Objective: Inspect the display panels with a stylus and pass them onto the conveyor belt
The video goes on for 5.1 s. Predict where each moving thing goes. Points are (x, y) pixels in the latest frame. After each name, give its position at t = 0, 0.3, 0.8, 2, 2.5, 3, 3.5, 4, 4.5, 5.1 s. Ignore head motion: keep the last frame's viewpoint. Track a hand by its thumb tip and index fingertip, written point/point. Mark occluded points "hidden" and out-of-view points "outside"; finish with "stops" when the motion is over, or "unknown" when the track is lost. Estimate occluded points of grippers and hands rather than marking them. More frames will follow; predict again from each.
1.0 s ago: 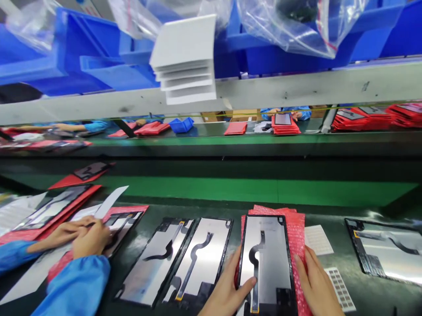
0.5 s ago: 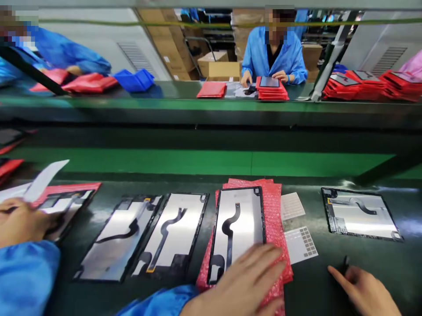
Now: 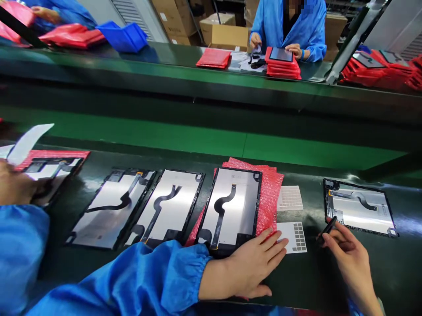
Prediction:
black stylus tweezers: (326, 230) (315, 235) (319, 252) (312, 223) (279, 193) (277, 194) (277, 194) (304, 193) (299, 204) (299, 203)
left hand: (274, 295)/(285, 251) (272, 300)/(281, 255) (276, 294)/(285, 257) (277, 287)/(267, 269) (252, 229)/(255, 210) (251, 229)/(254, 209) (252, 228)/(255, 204) (249, 228)/(256, 204) (276, 256)/(275, 226) (278, 250)/(274, 224)
right hand: (323, 236)/(331, 224) (312, 237)/(314, 232) (306, 251)/(307, 249) (302, 219)/(301, 224) (269, 190)/(271, 196) (268, 190)/(269, 196) (267, 190)/(269, 196) (292, 190)/(293, 195) (288, 202)/(289, 205) (288, 201)/(289, 205)

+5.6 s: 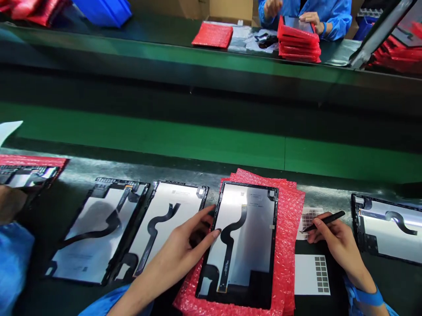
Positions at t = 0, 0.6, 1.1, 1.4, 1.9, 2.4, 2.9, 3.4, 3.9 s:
black stylus tweezers: (324, 221) (255, 215) (243, 206) (243, 205) (244, 205) (277, 228) (279, 229) (280, 223) (308, 253)
display panel with ribbon cable: (241, 242) (244, 245) (239, 239) (237, 238) (236, 244) (244, 251) (245, 252) (244, 255) (244, 279)
red bubble wrap sleeve: (245, 248) (245, 248) (245, 248) (245, 248) (245, 248) (245, 248) (245, 248) (245, 248) (256, 263)
left hand: (216, 227)/(213, 208) (211, 229)/(221, 216) (211, 230)/(219, 221) (211, 228)/(218, 221) (214, 215)/(213, 223) (208, 265)/(210, 268) (215, 257)/(211, 258) (219, 253)/(210, 256) (223, 266)/(221, 235)
right hand: (315, 219)/(314, 224) (241, 214)/(246, 219) (229, 204)/(235, 209) (228, 203)/(235, 209) (232, 201)/(240, 205) (262, 229)/(267, 223) (266, 229)/(269, 219) (267, 225)/(269, 215) (302, 239)/(298, 232)

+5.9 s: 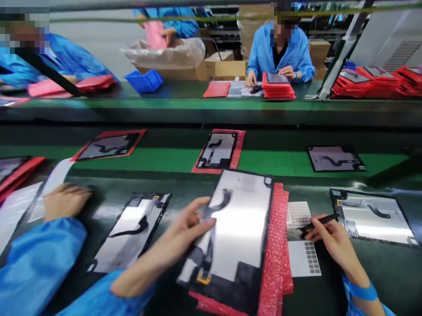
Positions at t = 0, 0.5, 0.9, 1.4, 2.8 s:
black stylus tweezers: (319, 223) (330, 239) (328, 238) (329, 233) (299, 217)
right hand: (314, 220)/(311, 223) (321, 237)/(318, 238) (319, 236)/(317, 238) (323, 228)/(320, 236) (292, 214)/(291, 222)

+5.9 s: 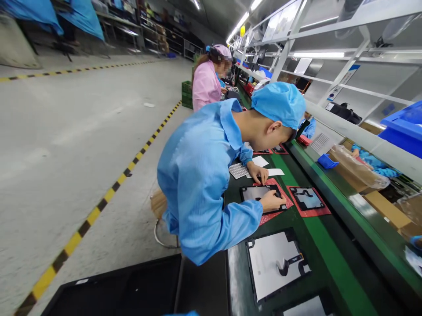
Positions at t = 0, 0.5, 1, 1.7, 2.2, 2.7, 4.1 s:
left hand: (294, 213)/(290, 211) (286, 205)/(284, 202) outside unknown

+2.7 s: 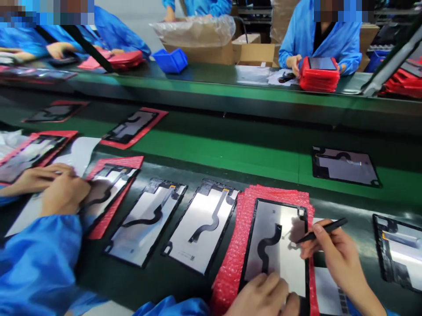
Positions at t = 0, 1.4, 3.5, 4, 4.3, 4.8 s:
black stylus tweezers: (321, 232) (280, 218) hidden outside (361, 253) (365, 270)
display panel with ribbon cable: (344, 166) (344, 166) (275, 157) (263, 142) (251, 211) (266, 252)
left hand: (296, 299)/(288, 295) (239, 240)/(241, 230) (268, 144)/(265, 140) (255, 129)/(248, 129) (232, 230)/(228, 206) (242, 269)/(236, 243)
right hand: (313, 226)/(309, 233) (270, 213)/(272, 218) unknown

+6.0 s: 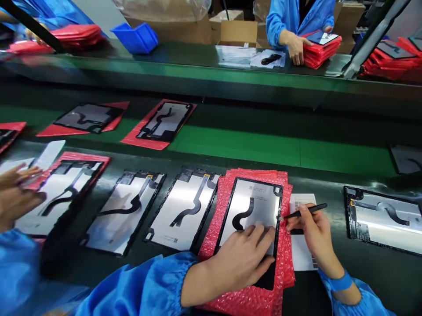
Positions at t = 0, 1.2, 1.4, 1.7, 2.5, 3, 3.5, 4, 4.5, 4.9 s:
black stylus tweezers: (305, 212) (299, 211) (299, 211) (299, 210) (322, 204) (322, 196) (317, 189) (316, 187) (276, 197) (259, 198)
left hand: (270, 259)/(274, 230) (271, 258)/(278, 228) (270, 259)/(277, 229) (270, 258)/(278, 228) (271, 257)/(276, 222) (269, 257)/(275, 221) (270, 265)/(274, 225) (274, 271)/(275, 225) (255, 269)/(256, 230) (247, 247)/(253, 235)
right hand: (303, 206)/(301, 213) (295, 206)/(293, 214) (293, 206)/(293, 214) (293, 206)/(292, 215) (314, 200)/(311, 204) (311, 193)/(311, 198) (307, 186)/(307, 192) (308, 182)/(309, 190) (264, 190)/(268, 201) (246, 196)/(249, 203)

